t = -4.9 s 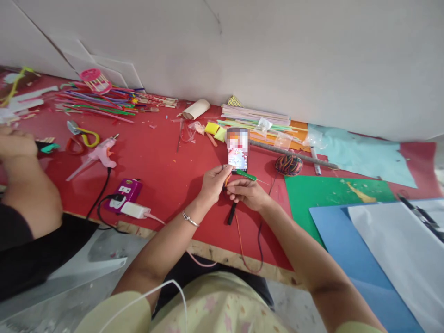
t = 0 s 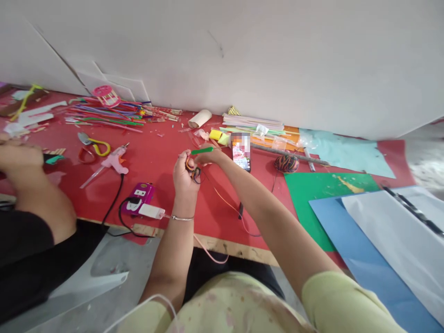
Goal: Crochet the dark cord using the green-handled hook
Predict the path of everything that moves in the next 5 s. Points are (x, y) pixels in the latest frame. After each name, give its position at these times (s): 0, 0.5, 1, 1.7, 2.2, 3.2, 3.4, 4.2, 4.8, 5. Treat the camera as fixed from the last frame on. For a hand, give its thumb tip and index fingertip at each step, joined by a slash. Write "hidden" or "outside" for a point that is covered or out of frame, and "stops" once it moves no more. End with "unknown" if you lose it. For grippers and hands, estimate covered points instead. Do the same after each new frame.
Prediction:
green-handled crochet hook: (201, 151) (225, 157) (251, 176) (251, 179) (246, 173) (255, 173) stops
dark multicolored cord: (194, 170) (213, 177) (234, 188) (234, 188) (231, 185) (238, 190) stops
long thin dark stick: (194, 142) (294, 193) (306, 196) (303, 199) (302, 197) (311, 195) (308, 196) (310, 194) (316, 197) (316, 197)
left hand: (185, 151)/(189, 153) (210, 155)/(214, 156) (237, 168)/(240, 171) (238, 170)/(239, 171) (234, 167)/(234, 167) (248, 180)/(243, 169) stops
right hand: (199, 162)/(203, 164) (243, 178)/(245, 179) (243, 181)/(238, 181) (243, 184)/(241, 185) (244, 182)/(243, 180) (257, 177)/(254, 176) (254, 177)/(252, 175) stops

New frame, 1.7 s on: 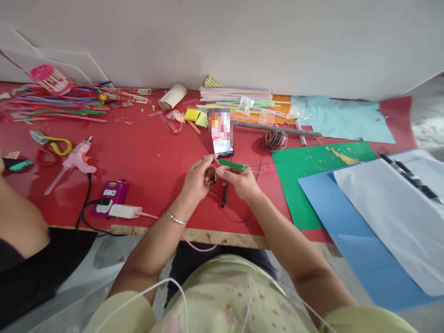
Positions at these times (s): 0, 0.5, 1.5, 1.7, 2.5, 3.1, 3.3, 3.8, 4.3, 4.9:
long thin dark stick: (284, 182) (284, 179) (292, 177) (290, 178) (292, 175) (298, 179) stops
left hand: (212, 155)/(216, 156) (206, 152)/(210, 152) (223, 166)/(219, 153) stops
right hand: (217, 171)/(217, 172) (219, 168)/(219, 166) (231, 162)/(229, 160) (229, 162)/(228, 160) (227, 163)/(227, 161) stops

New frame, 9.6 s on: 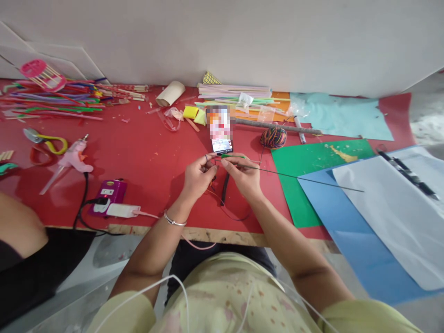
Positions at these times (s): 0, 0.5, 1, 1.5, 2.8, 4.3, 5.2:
green-handled crochet hook: (228, 155) (227, 156) (228, 156) (227, 156) (202, 144) (194, 142) (193, 141)
dark multicolored cord: (212, 177) (211, 177) (211, 177) (211, 177) (192, 170) (187, 166) (187, 165)
long thin dark stick: (294, 177) (294, 176) (293, 177) (294, 178) (307, 125) (205, 119) (208, 99)
left hand: (219, 166)/(218, 154) (218, 167)/(218, 155) (218, 167)/(218, 155) (218, 167)/(218, 154) (192, 146)/(192, 151) (184, 144)/(183, 149) (183, 145)/(181, 149)
right hand: (223, 160)/(223, 160) (224, 161)/(224, 160) (224, 160)/(224, 160) (224, 160)/(223, 160) (218, 167)/(219, 171) (213, 169)/(219, 175) (218, 155)/(221, 162)

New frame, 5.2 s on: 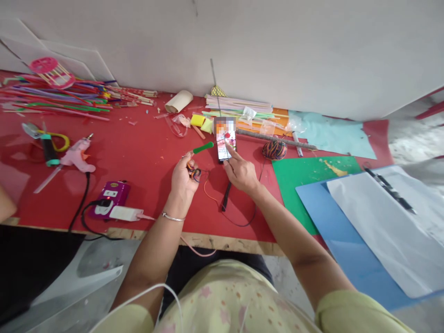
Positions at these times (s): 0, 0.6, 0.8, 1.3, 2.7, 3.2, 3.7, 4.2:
green-handled crochet hook: (203, 148) (201, 148) (203, 148) (203, 148) (204, 149) (205, 150) (208, 151) (213, 154)
long thin dark stick: (219, 111) (204, 117) (215, 115) (192, 143) (201, 137) (243, 159) (298, 126) (241, 138)
left hand: (193, 151)/(190, 155) (192, 151)/(191, 155) (193, 151)/(191, 155) (194, 150)/(191, 156) (195, 152)/(193, 156) (195, 152)/(194, 156) (199, 153)/(196, 157) (204, 153)/(199, 158)
right hand: (225, 163)/(227, 170) (228, 165)/(227, 170) (229, 170)/(227, 175) (223, 178)/(224, 182) (225, 174)/(226, 181) (240, 168)/(232, 173) (243, 157)/(235, 165) (238, 163)/(240, 178)

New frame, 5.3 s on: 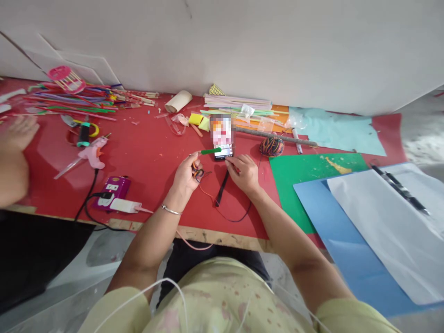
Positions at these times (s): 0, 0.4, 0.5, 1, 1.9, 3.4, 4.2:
green-handled crochet hook: (210, 151) (214, 154) (218, 157) (226, 160) (233, 163) stops
dark multicolored cord: (198, 171) (199, 174) (202, 176) (208, 178) (210, 177) (214, 177) (216, 177)
left hand: (199, 152)/(198, 155) (203, 153)/(201, 157) (207, 154)/(205, 158) (218, 163)/(219, 157) (220, 166)/(217, 151) (222, 167)/(221, 156) (222, 167)/(220, 156)

